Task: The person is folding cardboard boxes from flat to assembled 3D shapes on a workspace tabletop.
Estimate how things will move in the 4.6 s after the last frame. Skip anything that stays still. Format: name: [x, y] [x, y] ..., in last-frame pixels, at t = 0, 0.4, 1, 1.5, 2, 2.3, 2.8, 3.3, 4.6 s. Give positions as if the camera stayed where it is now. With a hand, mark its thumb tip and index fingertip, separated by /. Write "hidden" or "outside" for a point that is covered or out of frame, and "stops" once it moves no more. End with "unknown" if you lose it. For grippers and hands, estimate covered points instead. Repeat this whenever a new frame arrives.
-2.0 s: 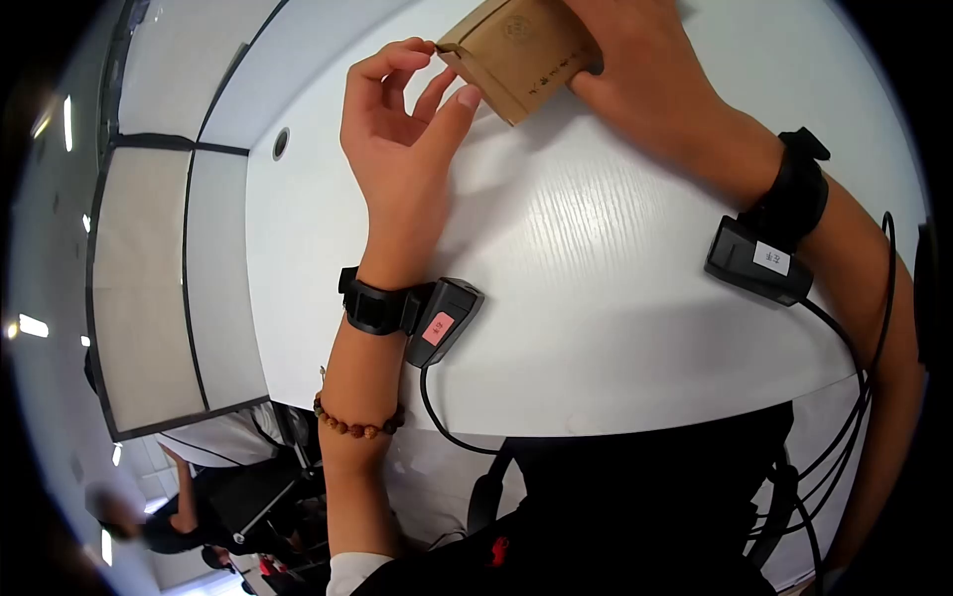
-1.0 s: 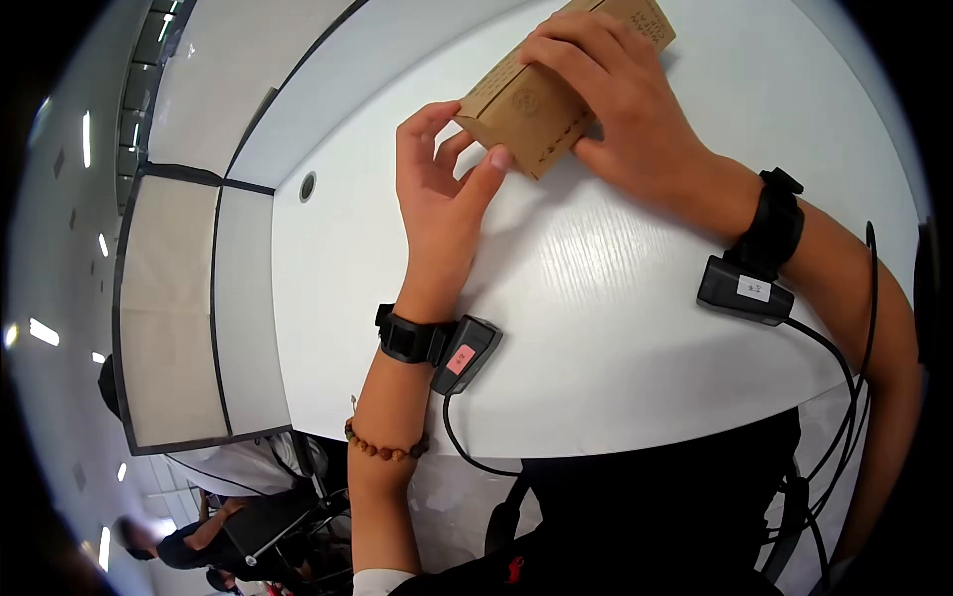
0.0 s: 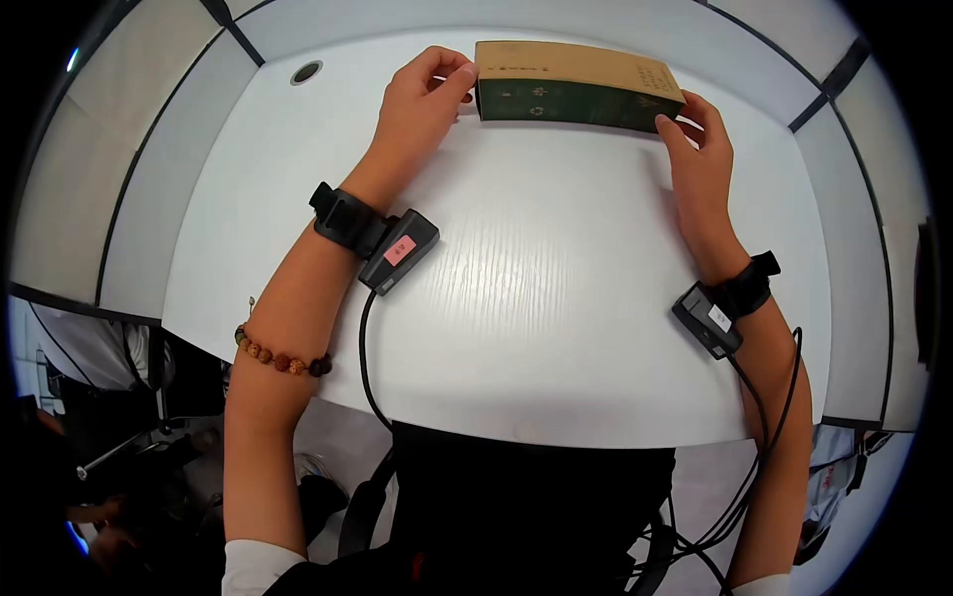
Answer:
left hand: [471, 69]/[473, 73] [449, 77]/[474, 65] [452, 89]/[478, 66] [461, 94]/[480, 64] [473, 92]/[484, 58] [472, 93]/[483, 60] [472, 93]/[477, 54] [459, 97]/[499, 60] [467, 92]/[473, 36]
right hand: [662, 117]/[676, 95] [668, 119]/[680, 96] [666, 123]/[670, 94] [658, 128]/[660, 92] [664, 122]/[686, 93] [663, 125]/[673, 87] [661, 127]/[673, 83] [664, 129]/[657, 88] [665, 127]/[677, 75]

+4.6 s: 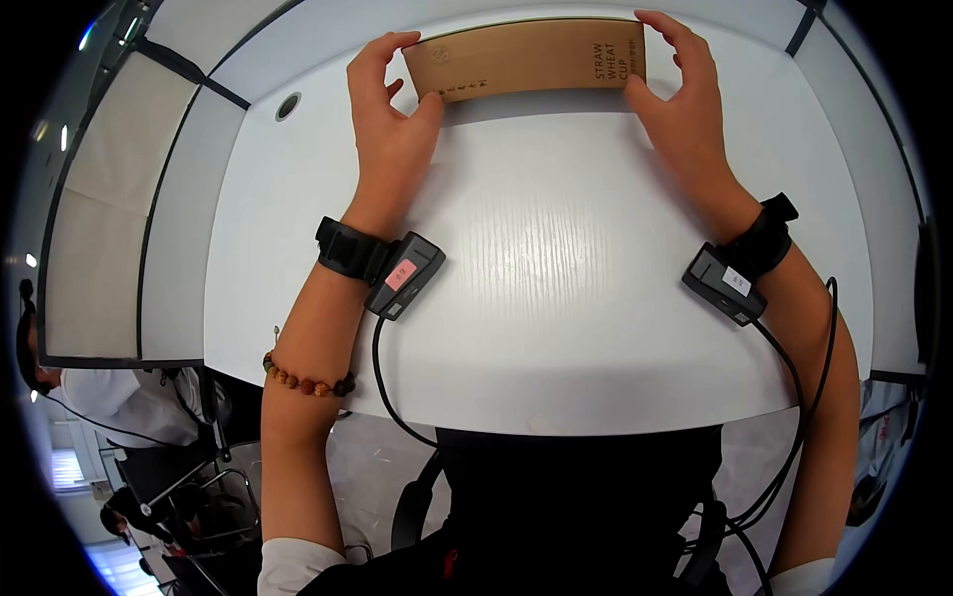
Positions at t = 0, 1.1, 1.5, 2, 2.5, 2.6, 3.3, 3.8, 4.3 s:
assembled brown and green cardboard box: [524, 57] [529, 63] [527, 71] [532, 72] [532, 72] [530, 72] [535, 81] stops
left hand: [428, 93]/[415, 38] [446, 83]/[427, 64] [458, 96]/[420, 28] [454, 83]/[443, 60] [451, 88]/[431, 27] [453, 93]/[431, 26] [458, 82]/[456, 57] [463, 90]/[438, 26] [463, 92]/[449, 31]
right hand: [642, 77]/[637, 17] [623, 63]/[634, 44] [623, 77]/[639, 25] [621, 64]/[628, 49] [629, 89]/[639, 25] [628, 89]/[638, 23] [619, 66]/[621, 45] [620, 85]/[631, 21] [621, 90]/[628, 23]

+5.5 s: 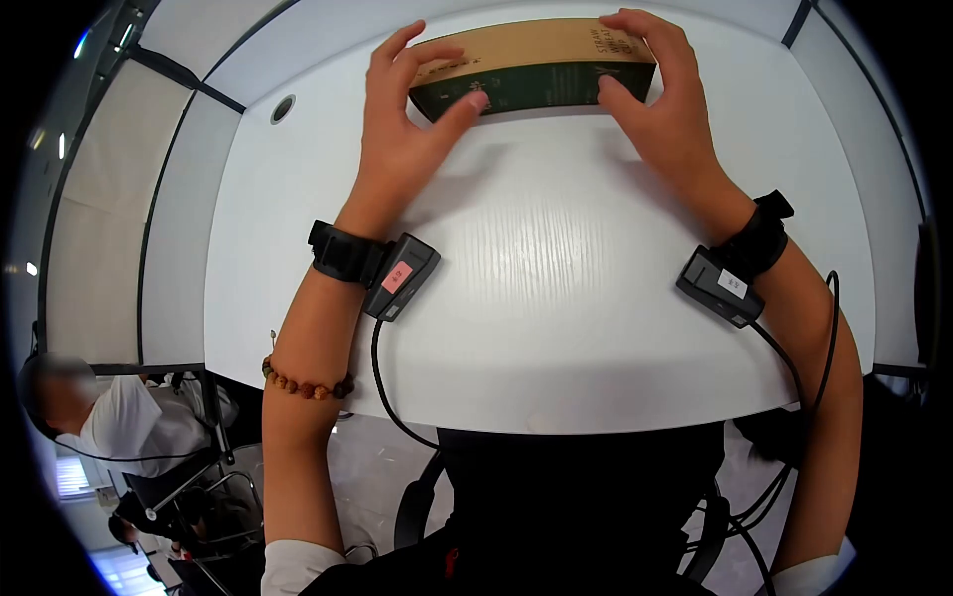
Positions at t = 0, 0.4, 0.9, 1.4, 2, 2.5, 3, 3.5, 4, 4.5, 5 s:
assembled brown and green cardboard box: [530, 66] [526, 68] [532, 62] [525, 72] [512, 48] [500, 65] [491, 56] [513, 69] [521, 71] [565, 80] [531, 76]
left hand: [475, 103]/[459, 56] [453, 80]/[436, 58] [477, 115]/[453, 38] [463, 82]/[453, 51] [447, 101]/[461, 52] [439, 102]/[460, 82] [464, 117]/[494, 86] [491, 157]/[518, 152] [404, 70]/[401, 58] [552, 147]/[564, 106] [507, 147]/[574, 112]
right hand: [613, 79]/[620, 21] [627, 63]/[626, 30] [635, 67]/[630, 20] [619, 75]/[634, 60] [612, 81]/[605, 42] [606, 90]/[595, 63] [619, 90]/[593, 48] [621, 92]/[614, 64] [618, 78]/[620, 44] [627, 83]/[601, 16] [614, 111]/[547, 62]

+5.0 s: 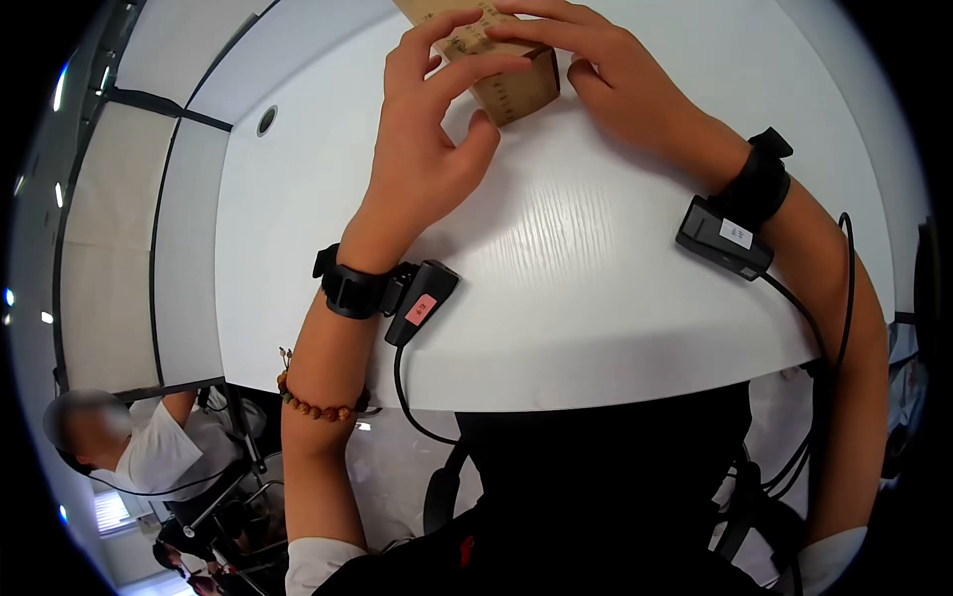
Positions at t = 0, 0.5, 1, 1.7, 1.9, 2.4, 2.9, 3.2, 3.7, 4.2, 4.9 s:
assembled brown and green cardboard box: [479, 42] [486, 57] [490, 74] [500, 62] [498, 66] [494, 71] [499, 67] [503, 72] [496, 63] [497, 52] [497, 63]
left hand: [468, 118]/[530, 69] [445, 124]/[484, 113] [460, 116]/[486, 117] [478, 112]/[501, 98] [484, 112]/[502, 87] [442, 118]/[484, 87] [484, 135]/[492, 127] [507, 141]/[499, 103] [526, 99]/[477, 37] [515, 97]/[486, 61] [524, 131]/[521, 112]
right hand: [579, 63]/[496, 25] [570, 70]/[492, 23] [570, 69]/[504, 22] [567, 63]/[521, 11] [557, 71]/[513, 16] [549, 78]/[510, 20] [557, 74]/[521, 11] [554, 73]/[521, 10] [548, 80]/[511, 12] [549, 80]/[514, 13] [548, 78]/[503, 14]

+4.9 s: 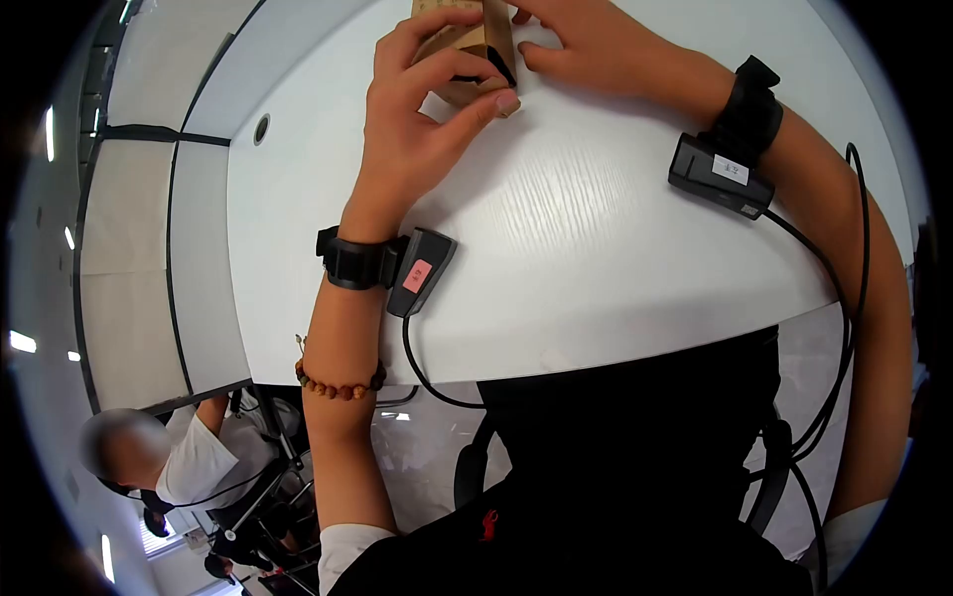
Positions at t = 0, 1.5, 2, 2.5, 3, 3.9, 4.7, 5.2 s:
assembled brown and green cardboard box: [466, 36] [459, 35] [465, 38] [462, 34] [462, 36] [466, 40] [399, 56] [405, 57]
left hand: [503, 97]/[497, 79] [495, 64]/[448, 40] [487, 77]/[448, 70] [492, 63]/[442, 45] [450, 90]/[443, 70] [425, 45]/[424, 52] [226, 251]/[188, 228] [203, 278]/[179, 291]
right hand: [521, 42]/outside [520, 47]/outside [521, 47]/outside [520, 46]/outside [522, 40]/outside [512, 74]/outside [477, 42]/outside [388, 31]/outside

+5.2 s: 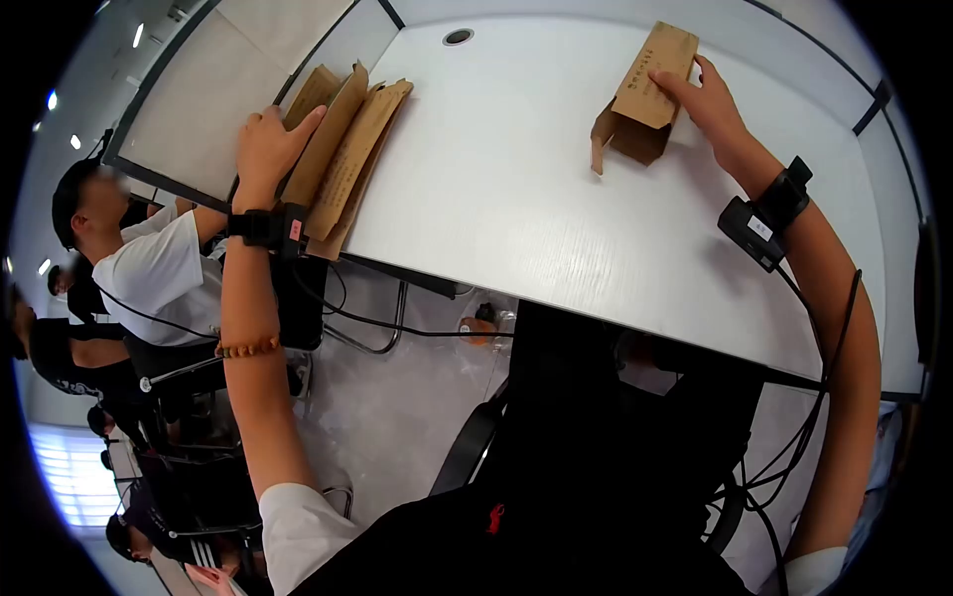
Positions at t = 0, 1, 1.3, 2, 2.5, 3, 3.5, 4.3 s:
assembled brown and green cardboard box: [651, 92] [593, 77] [631, 70] [435, 53] [380, 59] [391, 52] [417, 45] [495, 33]
stack of flattened cardboard boxes: [335, 156] [350, 134] [340, 117] [319, 102] [310, 110] [321, 111] [382, 84] [842, 189]
left hand: [325, 113]/[276, 112] [343, 152]/[351, 98] [328, 142]/[337, 94] [310, 155]/[301, 104] [298, 158]/[293, 111] [300, 166]/[292, 123] [349, 64]/[346, 54] [711, 122]/[717, 128]
right hand: [654, 70]/[680, 55] [648, 87]/[621, 42] [642, 50]/[647, 20] [459, 101]/[450, 44] [360, 109]/[381, 53] [363, 118]/[378, 62] [497, 53]/[496, 6] [862, 175]/[866, 175]

